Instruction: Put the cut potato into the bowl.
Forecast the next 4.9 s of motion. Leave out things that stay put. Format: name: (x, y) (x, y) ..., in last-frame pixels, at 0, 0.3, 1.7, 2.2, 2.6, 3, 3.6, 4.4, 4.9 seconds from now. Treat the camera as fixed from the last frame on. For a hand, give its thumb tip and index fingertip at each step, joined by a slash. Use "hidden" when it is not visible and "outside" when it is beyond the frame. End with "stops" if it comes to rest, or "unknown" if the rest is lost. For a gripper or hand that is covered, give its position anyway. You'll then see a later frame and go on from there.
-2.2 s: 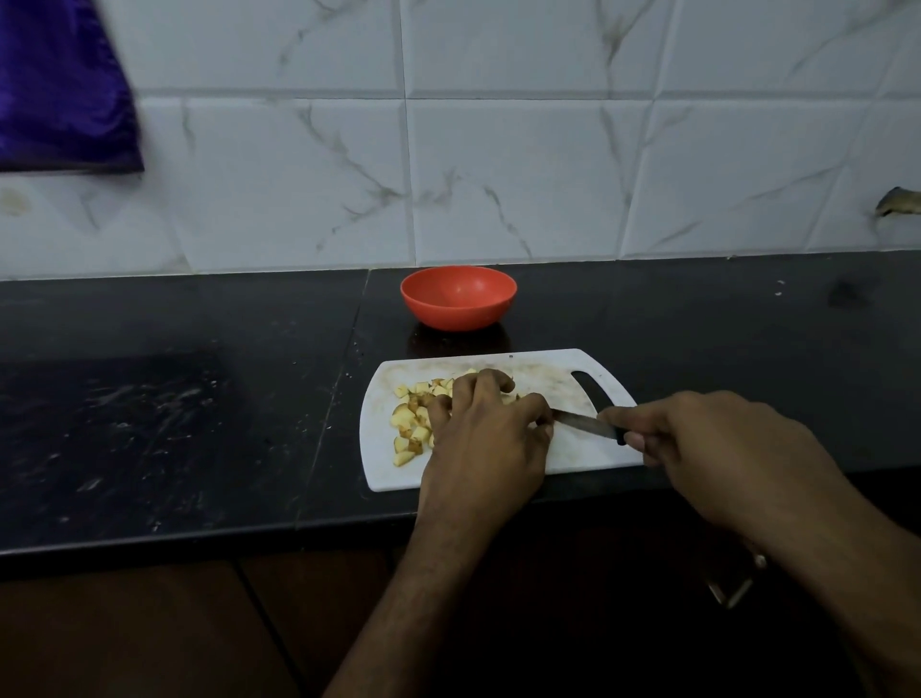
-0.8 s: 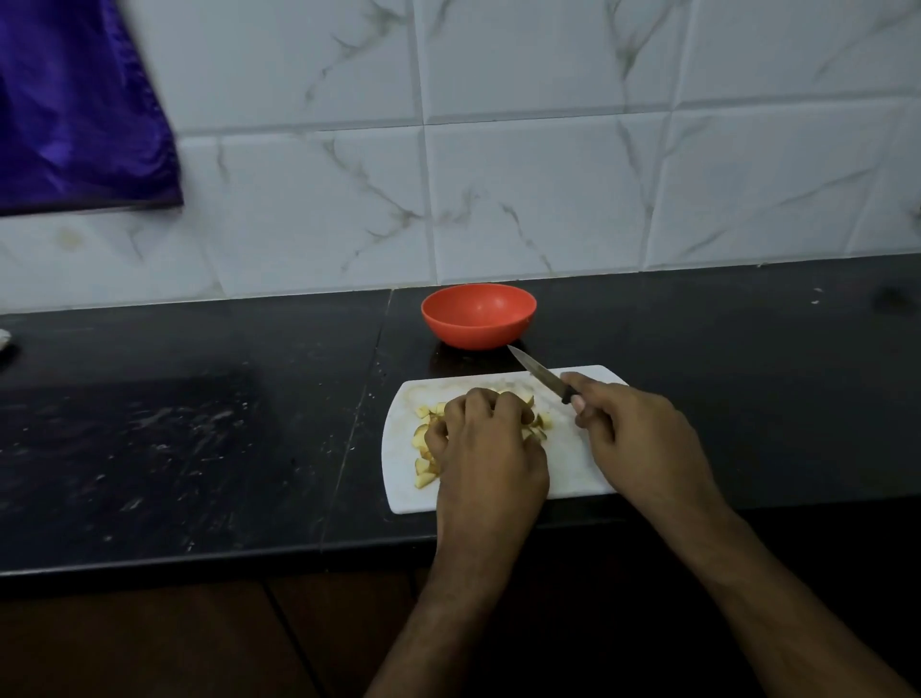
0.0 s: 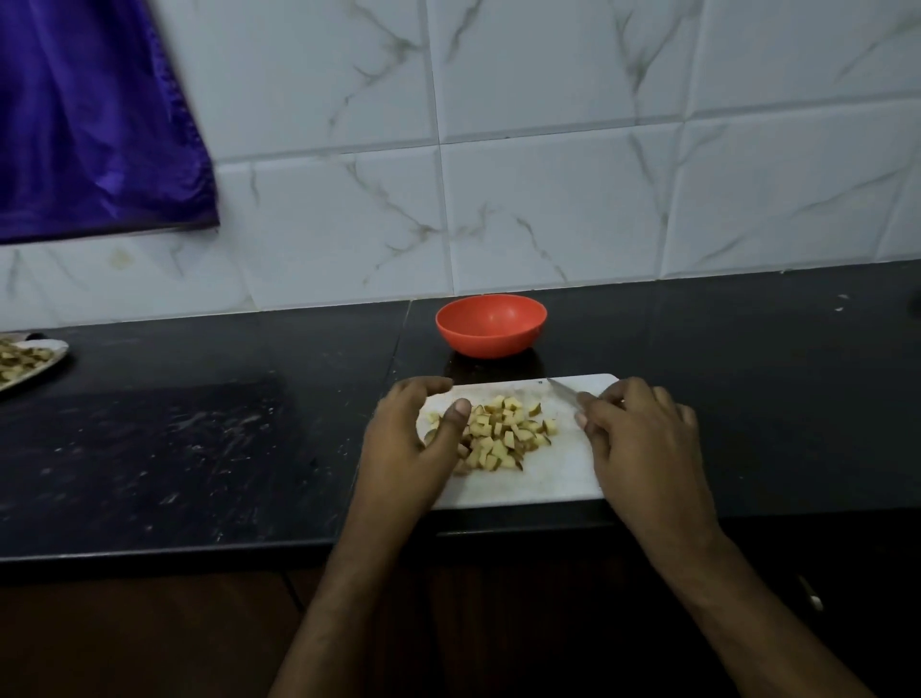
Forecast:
black-handled knife: (587, 407) (633, 469) stops
diced potato pieces: (497, 435) (475, 436) (519, 427) (520, 413) (492, 402) (503, 434) (500, 423) (489, 456) (519, 455)
left hand: (469, 399)/(457, 377) (487, 511)/(447, 394) (442, 345)/(502, 369) unknown
right hand: (582, 416)/(579, 394) (477, 456)/(505, 366) (595, 335)/(527, 374) (562, 386)/(553, 378) (511, 371)/(523, 341) (522, 443)/(536, 403) (558, 374)/(529, 348) (488, 418)/(493, 410) (521, 381)/(514, 389)

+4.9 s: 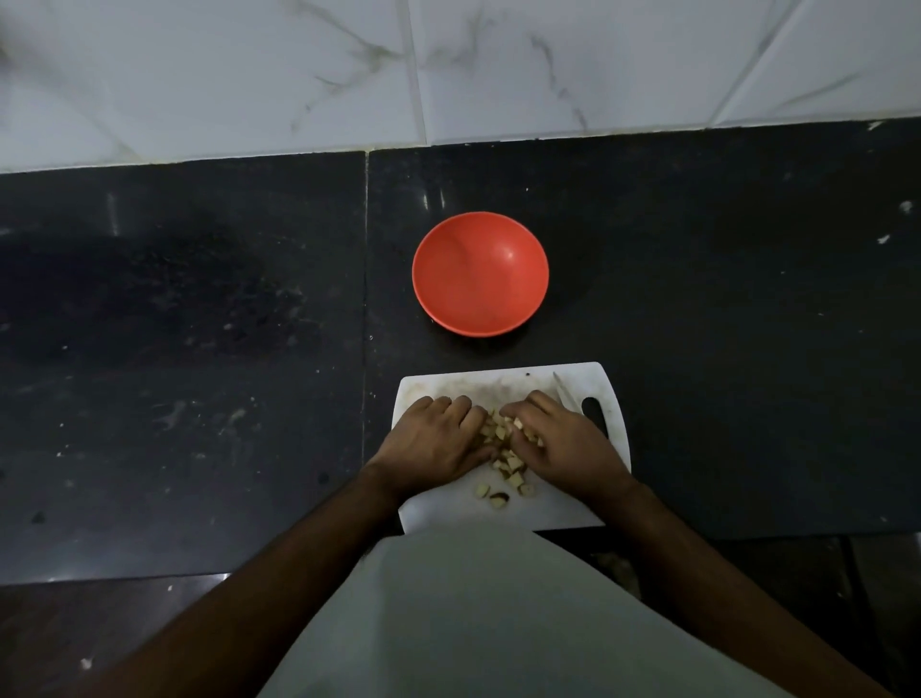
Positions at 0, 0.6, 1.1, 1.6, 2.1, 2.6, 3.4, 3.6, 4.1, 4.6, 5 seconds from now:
diced potato pieces: (501, 446) (503, 436) (489, 310) (482, 285) (480, 288) (480, 288) (480, 288) (480, 288) (480, 288) (480, 288) (499, 405)
left hand: (492, 442)/(465, 425) (459, 371)/(446, 413) (469, 249)/(463, 292) (449, 220)/(481, 246) (460, 287)/(470, 314) (510, 456)/(512, 400) (496, 442)/(502, 417) (491, 436)/(501, 419) (481, 433)/(491, 426) (459, 393)/(472, 402) (468, 358)/(484, 376)
right hand: (511, 428)/(502, 412) (532, 401)/(514, 405) (495, 280)/(484, 290) (510, 222)/(491, 242) (534, 294)/(517, 301) (525, 450)/(541, 395) (533, 431)/(519, 415) (523, 448)/(522, 403) (491, 440)/(501, 416) (508, 411)/(511, 418) (528, 386)/(518, 404)

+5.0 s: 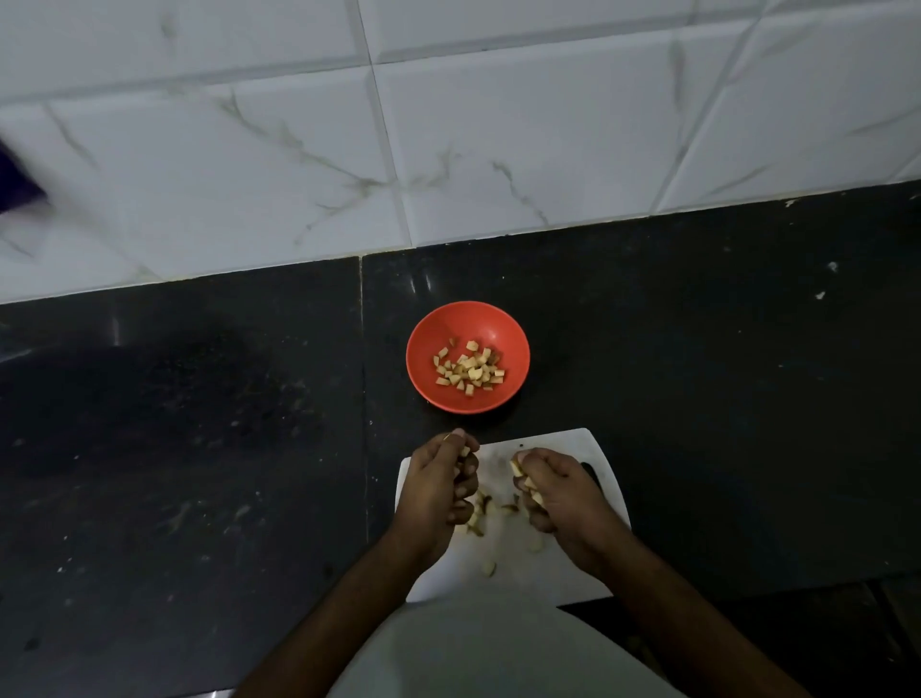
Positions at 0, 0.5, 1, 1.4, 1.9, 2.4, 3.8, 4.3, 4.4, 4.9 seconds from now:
diced potato pieces: (497, 478) (473, 369) stops
left hand: (462, 435)/(479, 450) (452, 343)/(463, 356) (448, 328)/(462, 332) (460, 434)/(474, 439) (511, 584)/(485, 487) (494, 500)/(480, 498) (472, 474)/(462, 505) (480, 497)/(464, 494) (477, 493)/(462, 494) (454, 489)/(459, 480)
right hand: (520, 457)/(513, 476) (487, 333)/(481, 338) (499, 332)/(486, 317) (508, 440)/(493, 429) (522, 557)/(530, 491) (516, 526)/(515, 482) (539, 512)/(529, 497) (513, 504)/(508, 509) (515, 503)/(510, 509) (529, 474)/(510, 477)

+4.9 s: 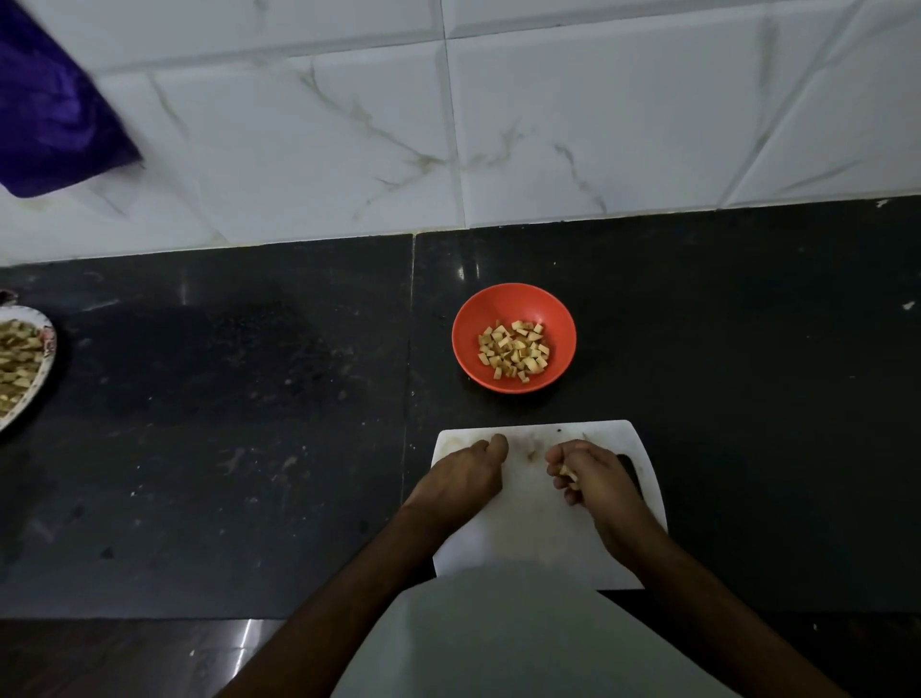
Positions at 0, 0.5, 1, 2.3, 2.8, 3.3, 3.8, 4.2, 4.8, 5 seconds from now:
black-handled knife: (618, 482) (618, 482) (618, 482) (618, 482) (618, 482) (618, 482) (618, 482) (630, 477) (649, 475) (651, 464)
left hand: (489, 465)/(494, 457) (449, 463)/(472, 465) (476, 493)/(465, 475) (482, 388)/(499, 394) (481, 339)/(501, 348) (452, 286)/(485, 297) (474, 380)/(481, 372) (476, 469)/(485, 455) (468, 487)/(461, 456) (461, 491)/(434, 463)
right hand: (566, 458)/(546, 459) (529, 453)/(529, 455) (500, 454)/(494, 454) (526, 416)/(516, 400) (536, 298)/(522, 292) (566, 363)/(555, 352) (607, 417)/(602, 400) (613, 503)/(625, 474) (618, 480)/(637, 459) (630, 482)/(657, 465)

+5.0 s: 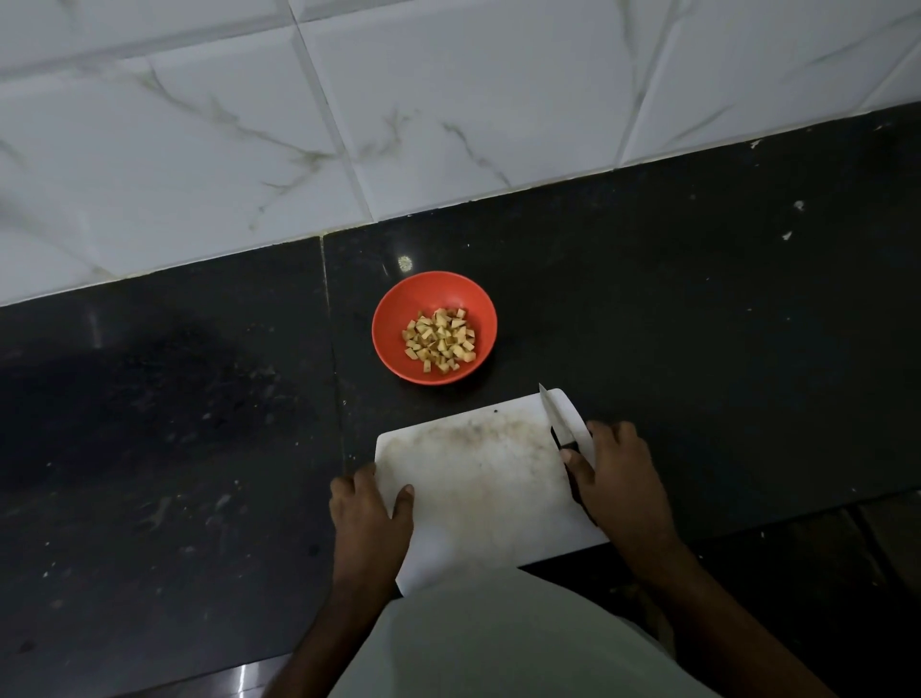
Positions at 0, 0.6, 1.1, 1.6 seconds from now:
white cutting board: (494, 488) (490, 461) stops
left hand: (407, 492)/(377, 469) (416, 453)/(379, 443) (417, 406)/(385, 369) (419, 375)/(420, 359)
right hand: (566, 448)/(590, 426) (546, 449)/(582, 403) (493, 416)/(503, 356) (461, 396)/(469, 352)

